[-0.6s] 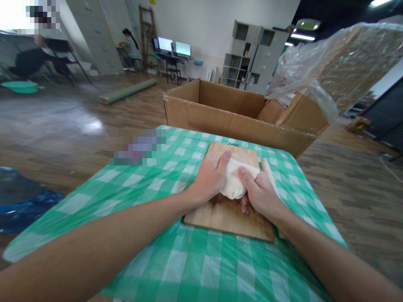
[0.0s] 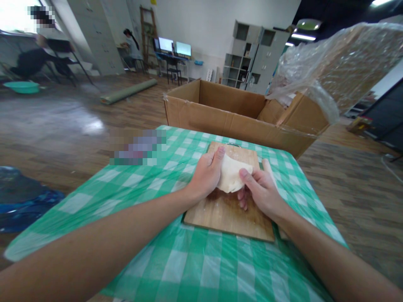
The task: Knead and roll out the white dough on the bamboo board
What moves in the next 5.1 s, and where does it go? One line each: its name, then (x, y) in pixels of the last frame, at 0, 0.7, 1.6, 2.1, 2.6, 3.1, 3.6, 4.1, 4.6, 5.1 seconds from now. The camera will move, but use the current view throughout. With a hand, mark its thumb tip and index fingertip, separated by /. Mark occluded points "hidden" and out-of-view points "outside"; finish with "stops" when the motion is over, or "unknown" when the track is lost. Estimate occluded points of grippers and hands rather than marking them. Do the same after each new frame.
white dough sheet: (233, 174) (241, 177) (241, 176) (239, 172) (238, 170) (239, 169) (242, 170) (243, 172) (243, 167) (241, 167)
left hand: (226, 146)/(228, 168) (243, 159)/(240, 175) (241, 160)/(240, 179) (237, 157)/(235, 175) (245, 166)/(242, 173) (249, 175)/(243, 174) (246, 169)/(243, 175) (241, 163)/(235, 176) (239, 163)/(239, 172) (244, 171)/(243, 174)
right hand: (241, 169)/(238, 188) (234, 175)/(236, 191) (239, 172)/(241, 185) (245, 166)/(241, 185) (247, 165)/(238, 191) (242, 169)/(237, 188) (241, 170)/(242, 185) (241, 172)/(239, 185) (244, 168)/(241, 186) (246, 167)/(242, 196)

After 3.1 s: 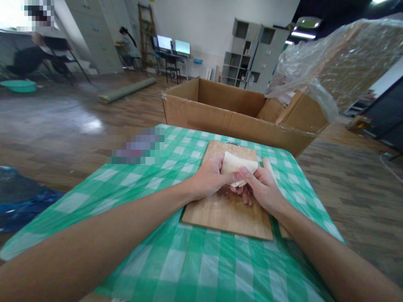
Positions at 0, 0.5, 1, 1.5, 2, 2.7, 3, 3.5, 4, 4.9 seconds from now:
white dough sheet: (237, 168) (240, 169) (241, 170) (242, 166) (240, 166) (244, 167) (245, 166) (242, 163) (241, 165) (241, 176)
left hand: (247, 174)/(241, 173) (244, 167)/(242, 174) (239, 161)/(234, 175) (238, 161)/(238, 171) (242, 170)/(241, 173) (243, 167)/(239, 177) (242, 165)/(240, 175) (238, 160)/(238, 167) (244, 171)/(239, 170) (238, 157)/(243, 160)
right hand: (240, 167)/(235, 187) (240, 169)/(240, 183) (239, 170)/(237, 184) (243, 167)/(240, 185) (244, 166)/(241, 195) (238, 171)/(236, 184) (238, 170)/(239, 185) (242, 167)/(244, 185) (237, 172)/(240, 191) (256, 156)/(252, 173)

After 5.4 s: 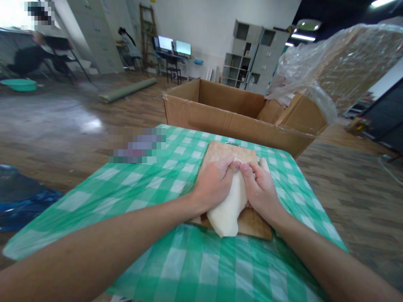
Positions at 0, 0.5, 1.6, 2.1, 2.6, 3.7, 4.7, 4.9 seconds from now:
white dough sheet: (230, 203) (244, 182) (244, 187) (238, 201) (238, 204) (237, 203) (238, 193) (238, 193)
left hand: (239, 162)/(239, 173) (251, 176)/(245, 175) (241, 207)/(243, 199) (247, 196)/(246, 185) (251, 215)/(247, 174) (239, 182)/(239, 169) (221, 175)/(231, 175) (221, 176)/(231, 175)
right hand: (243, 165)/(241, 179) (265, 155)/(260, 169) (261, 156)/(256, 166) (246, 165)/(243, 155) (230, 184)/(230, 165) (239, 177)/(241, 176) (238, 183)/(235, 178) (238, 186)/(238, 181)

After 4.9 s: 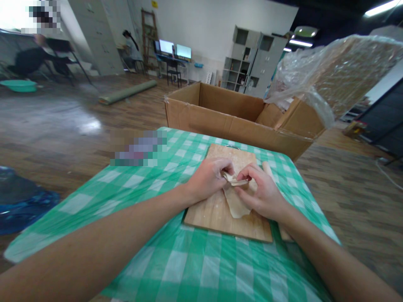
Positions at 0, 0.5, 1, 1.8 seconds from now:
left hand: (222, 178)/(232, 178) (228, 177)/(234, 175) (225, 180)/(233, 178) (230, 177)/(240, 174)
right hand: (239, 188)/(238, 184) (242, 180)/(247, 174) (243, 183)/(236, 183) (244, 179)/(243, 178)

